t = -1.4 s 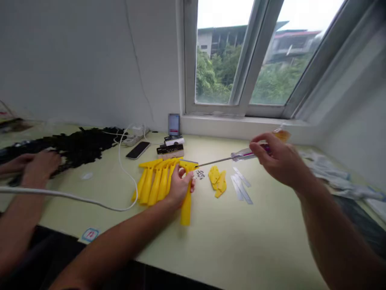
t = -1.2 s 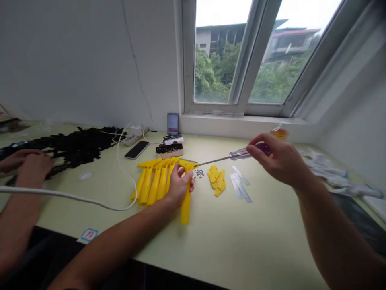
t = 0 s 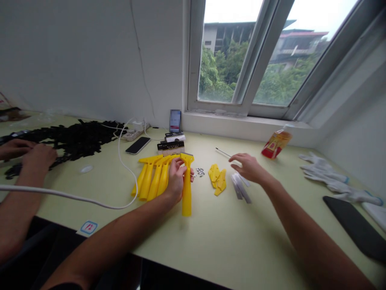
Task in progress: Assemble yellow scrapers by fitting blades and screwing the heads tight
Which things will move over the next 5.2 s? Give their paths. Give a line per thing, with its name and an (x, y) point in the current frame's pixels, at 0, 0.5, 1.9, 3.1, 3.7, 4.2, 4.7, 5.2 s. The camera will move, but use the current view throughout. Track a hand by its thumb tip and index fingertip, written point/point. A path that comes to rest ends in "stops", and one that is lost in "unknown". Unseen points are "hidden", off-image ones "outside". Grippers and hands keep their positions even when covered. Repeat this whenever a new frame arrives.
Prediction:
yellow scraper with blade fitted: (187, 185) (188, 184) (200, 168) (196, 168) (190, 186) (191, 185) (193, 188) (192, 190)
left hand: (189, 167)/(184, 162) (192, 164)/(185, 161) (201, 181)/(211, 175) (196, 173)/(203, 164) (202, 171)/(200, 158) (200, 170)/(199, 158) (204, 174)/(204, 163) (205, 177)/(206, 168)
right hand: (232, 167)/(229, 165) (204, 182)/(192, 181) (211, 169)/(209, 170) (213, 170)/(209, 171) (204, 176)/(200, 178) (209, 162)/(208, 163) (207, 164)/(206, 164) (207, 165)/(210, 162)

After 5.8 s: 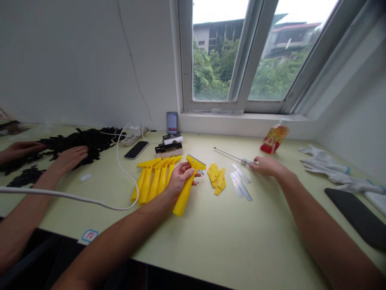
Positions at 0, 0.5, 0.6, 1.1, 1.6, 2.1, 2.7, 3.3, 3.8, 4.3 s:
screwdriver with clear purple handle: (242, 161) (261, 135) (259, 139) (244, 148) (245, 146) (243, 147) (237, 151) stops
right hand: (249, 164)/(252, 161) (272, 129)/(281, 128) (279, 128)/(286, 127) (259, 138)/(264, 137) (262, 136)/(268, 135) (255, 137)/(264, 138) (251, 145)/(248, 138) (250, 145)/(248, 134) (249, 149)/(248, 140) (250, 148)/(250, 138)

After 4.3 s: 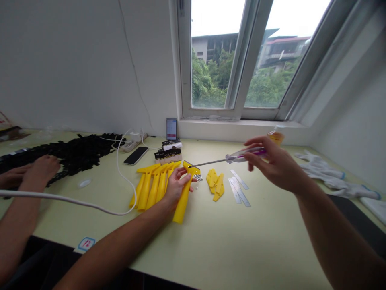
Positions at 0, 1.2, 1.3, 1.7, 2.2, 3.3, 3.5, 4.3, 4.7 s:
screwdriver with clear purple handle: (233, 157) (232, 157) (234, 155) (234, 157) (244, 150) (244, 167) stops
yellow scraper with blade fitted: (183, 193) (183, 194) (184, 194) (183, 194) (181, 193) (150, 131) (149, 131) (175, 129) (187, 134)
black and white cardboard sleeve: (172, 145) (172, 145) (172, 145) (172, 145) (172, 145) (174, 143) (173, 142) (195, 146) (198, 150)
left hand: (194, 174)/(189, 170) (193, 174)/(188, 170) (194, 174)/(188, 170) (194, 174)/(188, 170) (191, 172)/(186, 166) (151, 123)/(146, 126) (151, 123)/(146, 126) (183, 125)/(174, 126) (195, 126)/(183, 126)
right hand: (245, 153)/(246, 145) (244, 151)/(245, 143) (245, 150)/(246, 143) (243, 153)/(244, 148) (253, 150)/(254, 149) (177, 144)/(180, 143) (176, 143)/(178, 141) (211, 142)/(211, 144) (204, 154)/(206, 146)

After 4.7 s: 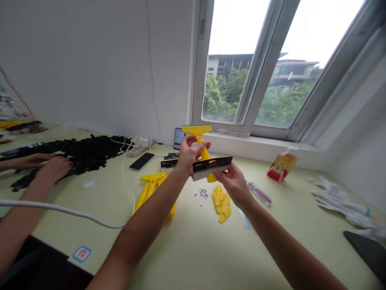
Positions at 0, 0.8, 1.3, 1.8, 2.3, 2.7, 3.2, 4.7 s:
yellow scraper with blade fitted: (203, 151) (233, 185) (213, 163) (217, 165) (221, 167) stops
black and white cardboard sleeve: (212, 168) (226, 161) (202, 156) (205, 159) (208, 163) stops
yellow scraper handle: (173, 209) (173, 209) (173, 209) (173, 209) (173, 209) (173, 209) (174, 196) (198, 209)
left hand: (208, 141)/(195, 139) (223, 157)/(223, 152) (201, 153)/(201, 152) unknown
right hand: (215, 171)/(216, 161) (231, 161)/(245, 149) (239, 165)/(238, 161) (258, 189)/(256, 178) (253, 181)/(251, 173) (222, 189)/(217, 187) (217, 191)/(213, 192) (227, 177)/(229, 176)

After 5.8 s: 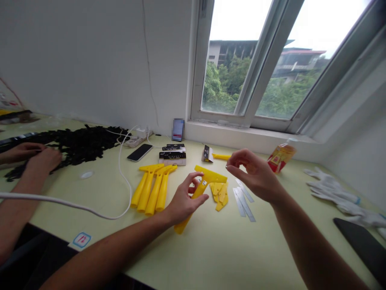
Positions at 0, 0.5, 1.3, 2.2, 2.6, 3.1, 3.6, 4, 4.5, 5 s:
yellow scraper handle: (195, 198) (201, 193) (193, 196) (195, 197) (196, 198) (190, 186) (194, 189) (193, 192) (196, 193) (199, 200)
flat metal blade: (245, 191) (245, 191) (245, 191) (245, 191) (245, 191) (245, 191) (245, 190) (245, 190) (244, 190) (237, 179)
left hand: (209, 195)/(204, 177) (206, 200)/(202, 183) (208, 193)/(200, 184) (200, 185)/(202, 177) (198, 184)/(201, 176) (188, 173)/(185, 167) (191, 176)/(188, 169) (192, 178)/(191, 171) (193, 178)/(191, 172) (201, 186)/(202, 180)
right hand: (226, 168)/(229, 164) (210, 177)/(211, 178) (227, 163)/(225, 161) (216, 170)/(215, 172) (221, 166)/(220, 168) (201, 195)/(199, 200) (213, 181)/(211, 181) (242, 188)/(242, 181) (242, 189)/(240, 179) (234, 178)/(230, 167)

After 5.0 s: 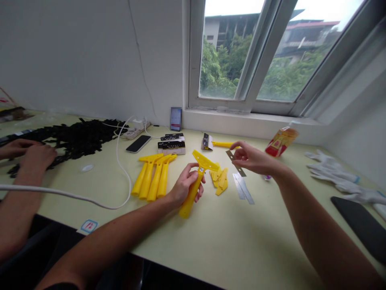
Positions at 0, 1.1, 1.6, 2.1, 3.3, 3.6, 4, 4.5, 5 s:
yellow scraper handle: (194, 186) (195, 201) (189, 210) (185, 207) (185, 205) (185, 205) (186, 205) (191, 202) (190, 205)
flat metal blade: (236, 164) (217, 174) (210, 180) (202, 174) (203, 176) (203, 175) (204, 176) (206, 177) hidden
yellow plastic clamp plate: hidden hidden hidden (216, 170) (221, 169) (232, 166) (226, 166) (208, 171) (205, 176)
left hand: (200, 173)/(200, 167) (205, 187)/(207, 181) (205, 177)/(206, 184) (200, 168)/(199, 181) (201, 172)/(201, 180) (203, 174)/(201, 179) (201, 174)/(202, 180) (207, 182)/(206, 174) (205, 180)/(204, 177)
right hand: (233, 164)/(229, 153) (214, 174)/(206, 156) (205, 181)/(199, 164) (221, 172)/(213, 161) (219, 172)/(222, 172) (229, 169)/(231, 165) (225, 168)/(222, 167) (209, 171)/(206, 171) (206, 175)/(207, 176)

